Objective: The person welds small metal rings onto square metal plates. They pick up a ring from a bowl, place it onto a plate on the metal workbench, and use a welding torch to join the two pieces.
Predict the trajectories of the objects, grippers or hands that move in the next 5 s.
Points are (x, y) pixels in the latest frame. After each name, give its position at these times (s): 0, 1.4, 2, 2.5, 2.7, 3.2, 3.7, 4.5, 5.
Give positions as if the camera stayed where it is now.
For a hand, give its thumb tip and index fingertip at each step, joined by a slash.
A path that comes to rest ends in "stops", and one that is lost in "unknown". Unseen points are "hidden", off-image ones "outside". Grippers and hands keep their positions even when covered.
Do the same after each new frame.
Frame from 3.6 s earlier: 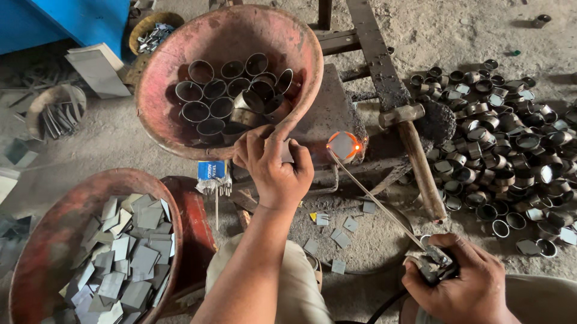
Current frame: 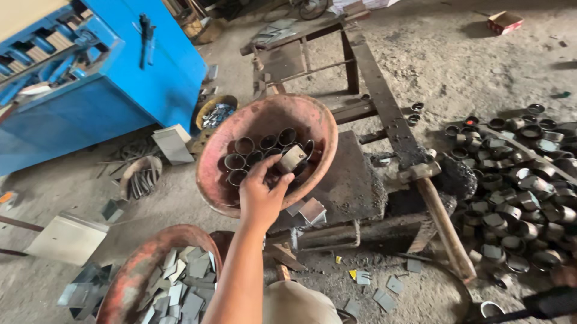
welding electrode holder with rod: (552, 302) (558, 294) (545, 295) (547, 285) (539, 288) (524, 292) (520, 292) (505, 292) (522, 286)
small metal ring: (292, 158) (360, 193) stops
square metal plate: (312, 210) (314, 202) (328, 195) (356, 190) stops
left hand: (290, 178)/(281, 160) (314, 215)/(303, 194) (328, 210)/(316, 196) (356, 205)/(344, 192) (357, 207)/(345, 191) (358, 207)/(355, 197) (359, 205)/(353, 195) (362, 207)/(356, 194) (361, 210)/(354, 194)
right hand: (575, 263)/outside (573, 263)/outside (554, 263)/(563, 260) (525, 279)/(531, 271) (511, 286)/(522, 275) (486, 296)/(507, 286) (484, 300)/(503, 290) (476, 297)/(495, 291) (482, 286)/(500, 279)

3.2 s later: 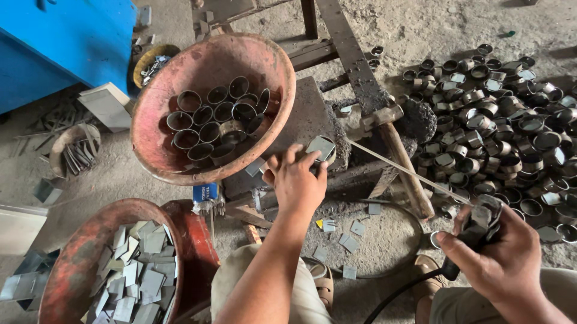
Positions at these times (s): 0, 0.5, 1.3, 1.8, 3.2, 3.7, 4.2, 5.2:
welding electrode holder with rod: (475, 229) (471, 229) (459, 232) (473, 224) (431, 239) (426, 239) (490, 227) (522, 205)
small metal ring: (323, 152) (323, 152) (323, 152) (323, 152) (323, 152) (323, 152) (323, 152) (386, 172)
square metal plate: (320, 148) (320, 147) (321, 146) (321, 146) (318, 150) (318, 150) (318, 150) (384, 171)
left hand: (323, 168)/(319, 158) (323, 166)/(317, 156) (327, 167)/(319, 155) (325, 170)/(318, 155) (273, 161)/(268, 136) (276, 162)/(265, 143) (289, 161)/(285, 134) (389, 185)/(407, 143)
right hand: (442, 238)/(460, 226) (440, 241)/(457, 230) (433, 240)/(450, 231) (439, 229)/(455, 221) (405, 248)/(420, 220) (400, 247)/(418, 232) (486, 207)/(491, 206) (534, 179)/(537, 171)

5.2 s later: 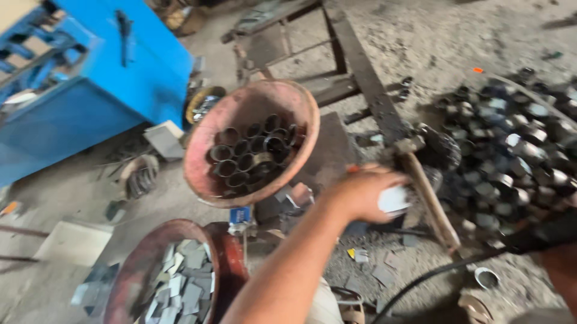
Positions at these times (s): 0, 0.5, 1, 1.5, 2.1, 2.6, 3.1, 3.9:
welding electrode holder with rod: (545, 236) (542, 241) (539, 246) (542, 226) (544, 226) (547, 227) (540, 226) (544, 234)
small metal ring: hidden (271, 154) (289, 164) (339, 181) stops
square metal plate: hidden (295, 199) (295, 199) (295, 199) (295, 199) (300, 197) (294, 191) (310, 182)
left hand: (397, 212)/(414, 170) (265, 166)/(262, 145) (285, 181)/(279, 164) (329, 182)/(326, 169) (339, 201)/(338, 193) (310, 201)/(299, 185) (299, 199)/(289, 186) (318, 196)/(305, 187)

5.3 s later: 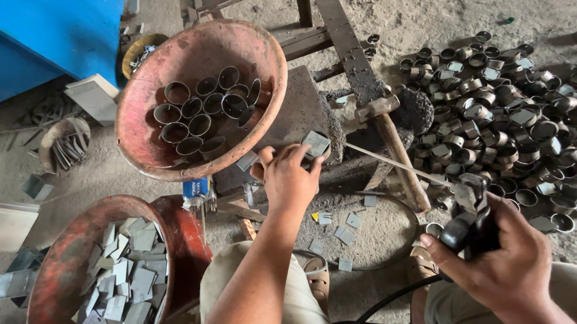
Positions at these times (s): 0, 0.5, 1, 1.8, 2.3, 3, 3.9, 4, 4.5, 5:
welding electrode holder with rod: (467, 219) (453, 218) (452, 218) (429, 231) (425, 230) (483, 214) (513, 224) (515, 224) hidden hidden
small metal ring: (317, 148) (317, 148) (317, 148) (317, 148) (317, 148) (317, 148) (409, 166) (481, 130) hidden hidden
square metal plate: (316, 144) hidden hidden (314, 146) (314, 146) (314, 146) (410, 164) (482, 128) hidden hidden
small metal ring: hidden hidden hidden hidden hidden hidden hidden hidden (248, 111) (236, 112)
left hand: (319, 160)/(307, 148) (318, 164)/(310, 152) (318, 166)/(307, 151) (262, 158)/(257, 136) (260, 158)/(256, 139) (290, 160)/(282, 128) (397, 190)/(414, 141) (391, 141)/(392, 101) (235, 126)/(243, 106) (234, 126)/(228, 112)
right hand: (431, 240)/(464, 210) (420, 240)/(453, 200) (419, 241)/(456, 196) (401, 251)/(434, 209) (397, 249)/(423, 210) (455, 215)/(461, 198) (525, 174)/(520, 170) (526, 173)/(522, 169) unknown

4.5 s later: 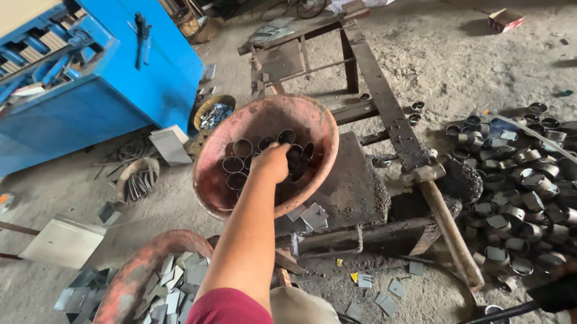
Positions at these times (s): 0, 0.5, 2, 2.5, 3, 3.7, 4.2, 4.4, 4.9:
welding electrode holder with rod: hidden hidden outside outside (561, 303) (537, 303) (521, 302) (519, 301) (513, 298)
small metal ring: (292, 154) (284, 157) (363, 202) stops
square metal plate: (314, 216) (314, 216) (312, 210) (329, 199) (358, 197) stops
left hand: (278, 166)/(288, 148) (279, 168)/(275, 154) (314, 224)/(306, 205) (328, 213)/(318, 201) (360, 213)/(345, 200) (363, 214)/(346, 192) (361, 212)/(354, 201) (365, 216)/(354, 202) (364, 217)/(356, 202)

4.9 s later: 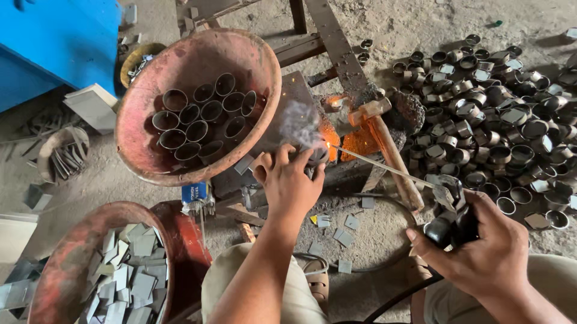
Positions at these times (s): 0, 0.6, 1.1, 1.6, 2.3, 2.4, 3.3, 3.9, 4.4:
welding electrode holder with rod: (448, 214) (455, 215) (454, 213) (448, 210) (448, 224) (436, 232) (409, 242) (425, 239) (481, 218)
left hand: (321, 167)/(312, 155) (323, 164)/(315, 147) (322, 168)/(314, 153) (321, 167)/(308, 151) (299, 166)/(296, 140) (289, 165)/(286, 140) (265, 157)/(258, 141) (266, 154)/(257, 135) (276, 157)/(272, 140)
right hand: (414, 233)/(445, 200) (418, 230)/(450, 201) (417, 232)/(448, 199) (419, 229)/(446, 199) (411, 238)/(439, 202) (404, 245)/(433, 211) (382, 250)/(405, 218) (393, 245)/(417, 217) (451, 227)/(469, 203)

